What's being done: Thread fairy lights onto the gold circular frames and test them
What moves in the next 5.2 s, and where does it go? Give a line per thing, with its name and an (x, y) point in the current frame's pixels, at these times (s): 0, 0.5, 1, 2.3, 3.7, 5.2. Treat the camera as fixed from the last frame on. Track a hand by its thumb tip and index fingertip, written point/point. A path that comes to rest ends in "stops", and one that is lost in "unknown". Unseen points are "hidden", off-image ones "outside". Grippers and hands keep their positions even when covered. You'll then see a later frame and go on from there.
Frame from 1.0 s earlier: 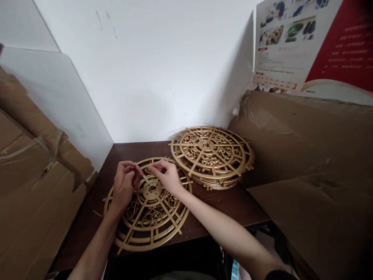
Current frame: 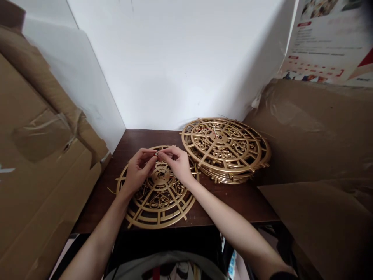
left hand: (158, 160)/(157, 156) (159, 160)/(157, 155) (158, 158)/(156, 154) (160, 161)/(158, 154) (158, 160)/(157, 157) (141, 153)/(138, 155)
right hand: (159, 156)/(158, 157) (160, 156)/(157, 155) (157, 158)/(158, 156) (158, 158)/(159, 159) (157, 158)/(157, 158) (144, 185)/(145, 188)

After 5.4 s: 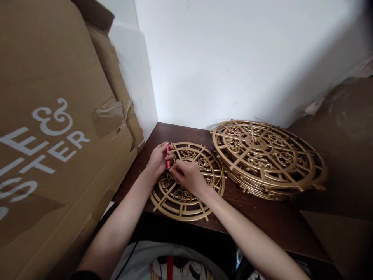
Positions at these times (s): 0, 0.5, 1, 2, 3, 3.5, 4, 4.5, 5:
red pen-shaped tool: (168, 157) (168, 157) (168, 157) (171, 161) (172, 163) stops
left hand: (169, 143)/(168, 144) (171, 145)/(171, 146) (172, 142)/(169, 143) (179, 145)/(173, 148) stops
right hand: (170, 169)/(172, 174) (168, 170)/(173, 172) (168, 170)/(174, 174) (167, 174)/(175, 178) stops

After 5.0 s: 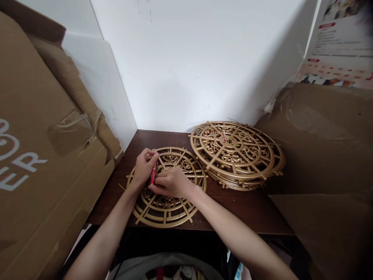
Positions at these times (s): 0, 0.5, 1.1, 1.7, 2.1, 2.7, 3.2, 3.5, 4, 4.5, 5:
red pen-shaped tool: (154, 173) (154, 173) (151, 168) (149, 167) (150, 167) (150, 169) (150, 167) (151, 169) (151, 169) (141, 163) (136, 164)
left hand: (161, 154)/(155, 157) (160, 155)/(155, 158) (151, 152)/(148, 154) (149, 151)/(146, 154) (151, 152)/(148, 154) (151, 151)/(148, 153) (151, 152)/(147, 154) (151, 152)/(149, 154) (152, 152)/(149, 154) (148, 147)/(142, 157) (149, 148)/(150, 149)
right hand: (148, 187)/(159, 188) (149, 187)/(162, 189) (151, 182)/(159, 186) (151, 182)/(154, 187) (152, 179)/(157, 184) (152, 180)/(160, 184) (152, 181)/(161, 186) (152, 181)/(161, 186) (153, 182)/(161, 188) (169, 156)/(166, 161) (167, 156)/(162, 164)

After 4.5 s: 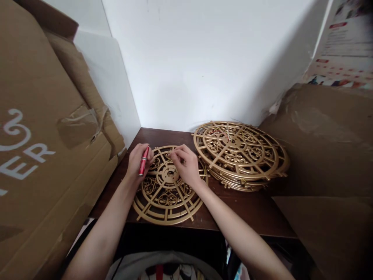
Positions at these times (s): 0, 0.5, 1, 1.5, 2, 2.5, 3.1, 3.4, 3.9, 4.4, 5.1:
red pen-shaped tool: (144, 160) (139, 161) (155, 170) (152, 172) (152, 171) stops
thin fairy light wire: hidden hidden (169, 153) (164, 148) (157, 145) (157, 144) (155, 144) (154, 144) stops
left hand: (151, 144)/(145, 154) (153, 146)/(153, 147) (167, 155)/(173, 152) (165, 154)/(165, 153) (163, 151)/(162, 150) (163, 152)/(162, 150) (161, 150)/(160, 150) stops
right hand: (172, 154)/(169, 159) (170, 154)/(165, 162) (177, 149)/(171, 156) (172, 156)/(171, 147) (164, 167)/(166, 165) (171, 177)/(173, 175) (168, 167)/(172, 169) (166, 168)/(173, 173) (164, 164)/(165, 172) (167, 170)/(161, 170) (167, 167)/(164, 168)

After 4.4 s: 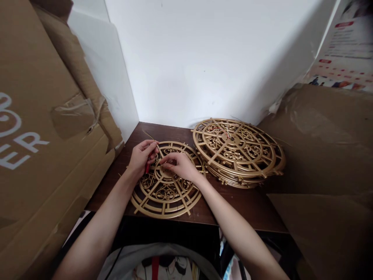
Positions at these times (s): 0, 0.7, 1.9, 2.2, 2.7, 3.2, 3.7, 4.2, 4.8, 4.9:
thin fairy light wire: (153, 138) (151, 138) (149, 137) (149, 136) (145, 137) (143, 135) (144, 135) (163, 151) stops
left hand: (159, 144)/(158, 144) (159, 144)/(157, 143) (157, 144)/(156, 142) (156, 143)/(155, 141) (153, 142)/(153, 140) (152, 141)/(150, 139) (152, 141)/(151, 139) (164, 150)/(164, 138) (165, 151)/(164, 144) (165, 150)/(164, 144)
right hand: (165, 165)/(159, 165) (166, 162)/(163, 163) (168, 160)/(161, 159) (170, 157)/(163, 159) (160, 160)/(157, 159) (163, 165)/(161, 164) (161, 168)/(161, 169) (164, 155)/(166, 159) stops

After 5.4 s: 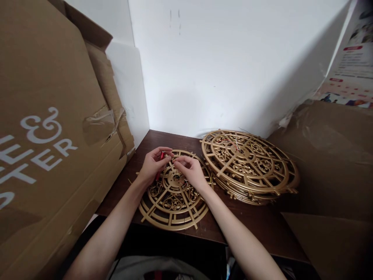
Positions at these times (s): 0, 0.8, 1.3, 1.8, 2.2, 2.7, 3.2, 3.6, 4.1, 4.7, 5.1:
red pen-shaped tool: (160, 165) (160, 173) (162, 171) (158, 167) (157, 167) (160, 172) (162, 168) stops
thin fairy light wire: (173, 158) (175, 149) (175, 152) (166, 149) (166, 150) (176, 157) stops
left hand: (174, 158)/(172, 151) (174, 155)/(174, 155) (175, 158)/(175, 156) (164, 149)/(163, 146) (164, 150)/(163, 147) (175, 158)/(176, 158) (176, 160)/(174, 154) stops

